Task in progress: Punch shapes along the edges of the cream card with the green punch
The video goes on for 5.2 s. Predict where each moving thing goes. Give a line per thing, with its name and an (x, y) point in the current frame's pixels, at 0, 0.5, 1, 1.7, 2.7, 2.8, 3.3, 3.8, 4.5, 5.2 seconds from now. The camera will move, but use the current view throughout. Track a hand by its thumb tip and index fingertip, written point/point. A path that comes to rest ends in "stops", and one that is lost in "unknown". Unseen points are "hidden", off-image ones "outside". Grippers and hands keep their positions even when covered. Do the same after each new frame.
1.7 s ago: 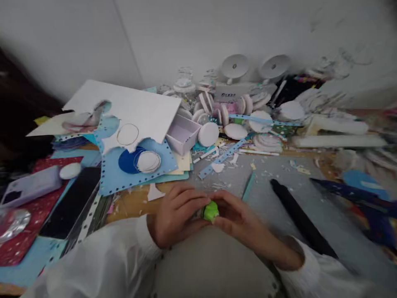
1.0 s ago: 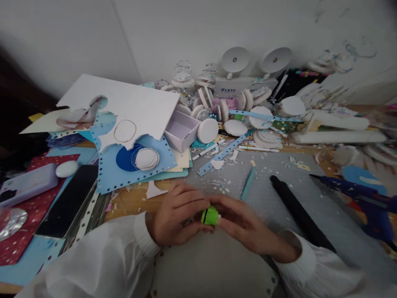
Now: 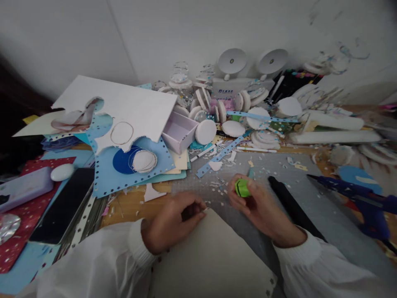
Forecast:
green craft punch: (242, 188) (235, 186) (234, 191) (227, 199) (218, 214) (217, 213) (217, 214) (216, 214) (209, 222) (215, 210)
cream card with punched edges: (211, 261) (210, 260) (212, 260) (212, 260) (211, 262) (210, 262) (210, 263) (210, 265) (212, 273) (208, 261)
left hand: (203, 213)/(204, 212) (208, 209)/(204, 211) (208, 211)/(206, 212) (209, 211)/(205, 212) (205, 211)/(207, 213) (205, 209)/(206, 210) (206, 211)/(208, 212) (217, 236)/(208, 206) (221, 244)/(205, 228) (208, 222)/(201, 222)
right hand: (243, 181)/(234, 193) (240, 184)/(230, 193) (237, 182)/(225, 196) (229, 198)/(224, 208) (210, 226)/(210, 212) (208, 227)/(210, 214) (210, 227)/(211, 218) (208, 225)/(212, 220) (209, 231)/(207, 229) (209, 223)/(208, 212)

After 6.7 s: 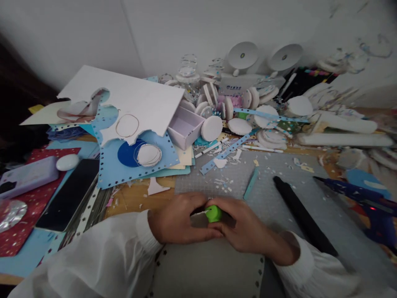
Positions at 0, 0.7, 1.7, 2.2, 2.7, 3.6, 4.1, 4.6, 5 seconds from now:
cream card with punched edges: (208, 265) (208, 260) (208, 255) stops
teal tweezers: (251, 184) (251, 184) (251, 184) (251, 184) (259, 182) (271, 190) (242, 201) (245, 200) (254, 186)
left hand: (223, 238)/(207, 219) (209, 216)/(202, 220) (217, 222)/(216, 204) (213, 226)/(219, 210) (211, 226)/(213, 208) (213, 228)/(212, 209) (215, 229)/(214, 213) stops
right hand: (213, 223)/(207, 218) (210, 223)/(207, 209) (219, 219)/(218, 197) (262, 190)/(236, 179) (263, 185)/(254, 181) (246, 192)/(248, 192) (227, 209)/(231, 205) (231, 204)/(235, 206) (237, 188)/(238, 186)

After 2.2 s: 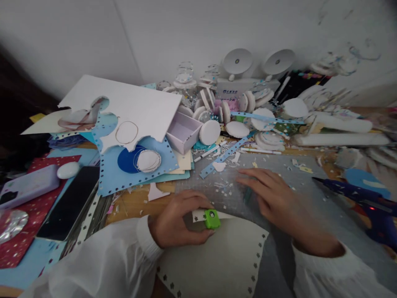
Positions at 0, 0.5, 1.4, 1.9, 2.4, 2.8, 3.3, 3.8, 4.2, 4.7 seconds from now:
cream card with punched edges: (212, 258) (212, 259) (212, 258) (212, 260) (212, 262) (212, 261) (213, 262) (213, 265) (214, 264) (217, 266)
teal tweezers: (247, 195) (256, 185) (268, 195) (241, 207) (243, 205) (252, 190) (255, 195) (241, 207) (247, 205) (255, 187)
left hand: (213, 231)/(218, 214) (211, 231)/(212, 213) (213, 233)/(212, 214) (215, 234)/(214, 218) (214, 234)/(213, 218) (215, 237)/(214, 217) (219, 239)/(215, 217) (219, 238)/(220, 219) (217, 232)/(221, 214) (219, 237)/(222, 220)
right hand: (261, 193)/(235, 183) (262, 188)/(253, 184) (244, 196)/(247, 196) (227, 214)/(231, 209) (230, 209)/(235, 210) (236, 191)/(237, 190) (240, 198)/(240, 197) (230, 211)/(231, 213) (237, 208)/(239, 208) (244, 188)/(243, 183)

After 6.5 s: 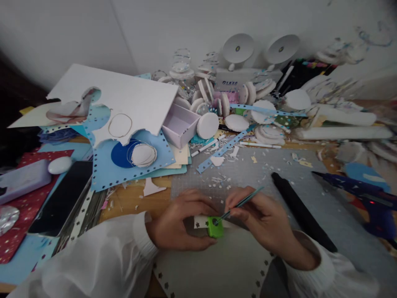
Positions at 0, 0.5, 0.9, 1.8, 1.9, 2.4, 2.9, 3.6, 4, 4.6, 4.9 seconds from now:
green craft punch: (215, 227) (213, 227) (213, 221) (210, 201) (215, 197) (219, 210) (220, 212) (219, 213) (215, 215) stops
cream card with punched edges: (212, 265) (212, 266) (213, 262) (209, 254) (209, 253) (211, 258) (209, 262) (209, 262) (210, 266) stops
teal tweezers: (241, 204) (237, 205) (269, 179) (249, 180) stops
left hand: (218, 244)/(222, 221) (216, 242)/(221, 224) (218, 238)/(221, 217) (207, 201)/(206, 205) (203, 195)/(201, 211) (205, 202)/(205, 217) (205, 208)/(210, 217) (206, 211)/(212, 217) (222, 246)/(217, 206) (223, 237)/(218, 208) (223, 234)/(217, 205)
right hand: (229, 207)/(231, 210) (224, 211)/(226, 214) (262, 184)/(257, 185) (205, 214)/(204, 200) (212, 209)/(212, 197) (216, 225)/(212, 205) (213, 227)/(213, 211) (213, 227)/(217, 214) (211, 224)/(214, 216) (215, 221)/(213, 217) (217, 219)/(212, 214)

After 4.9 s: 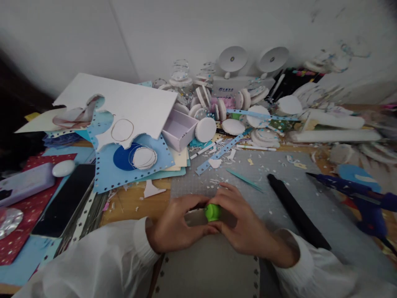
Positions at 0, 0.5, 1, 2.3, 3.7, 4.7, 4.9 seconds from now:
green craft punch: (213, 213) (216, 200) (217, 202) (211, 217) (234, 176) (219, 206) (220, 206)
cream card with punched edges: (209, 263) (206, 251) (205, 251) (203, 261) (211, 252) (211, 252) (208, 252)
left hand: (220, 233)/(215, 205) (210, 214)/(210, 193) (206, 212)/(210, 199) (215, 225)/(216, 208) (207, 205)/(208, 219) (200, 200)/(205, 208) (200, 201)/(205, 209)
right hand: (215, 219)/(210, 214) (211, 209)/(211, 194) (215, 208)/(217, 198) (210, 219)/(209, 216) (240, 167)/(221, 181) (216, 220)/(214, 205) (218, 218)/(214, 198)

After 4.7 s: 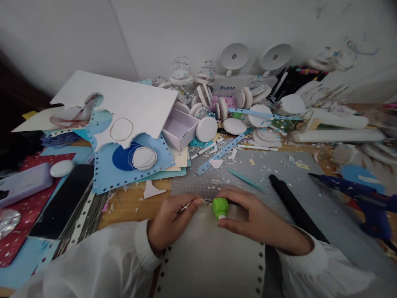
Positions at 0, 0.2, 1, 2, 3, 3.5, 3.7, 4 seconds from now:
cream card with punched edges: (212, 255) (209, 255) (209, 258) (214, 279) (214, 272) (209, 264) (209, 266) (207, 272)
left hand: (201, 201)/(206, 210) (201, 202)/(206, 211) (203, 207)/(208, 216) (227, 236)/(209, 207) (232, 254)/(236, 218) unknown
right hand: (217, 222)/(215, 207) (219, 220)/(216, 199) (215, 226)/(214, 210) (217, 222)/(218, 214) (220, 210)/(218, 202) (219, 212)/(217, 204) (219, 214)/(217, 205) (215, 219)/(214, 209)

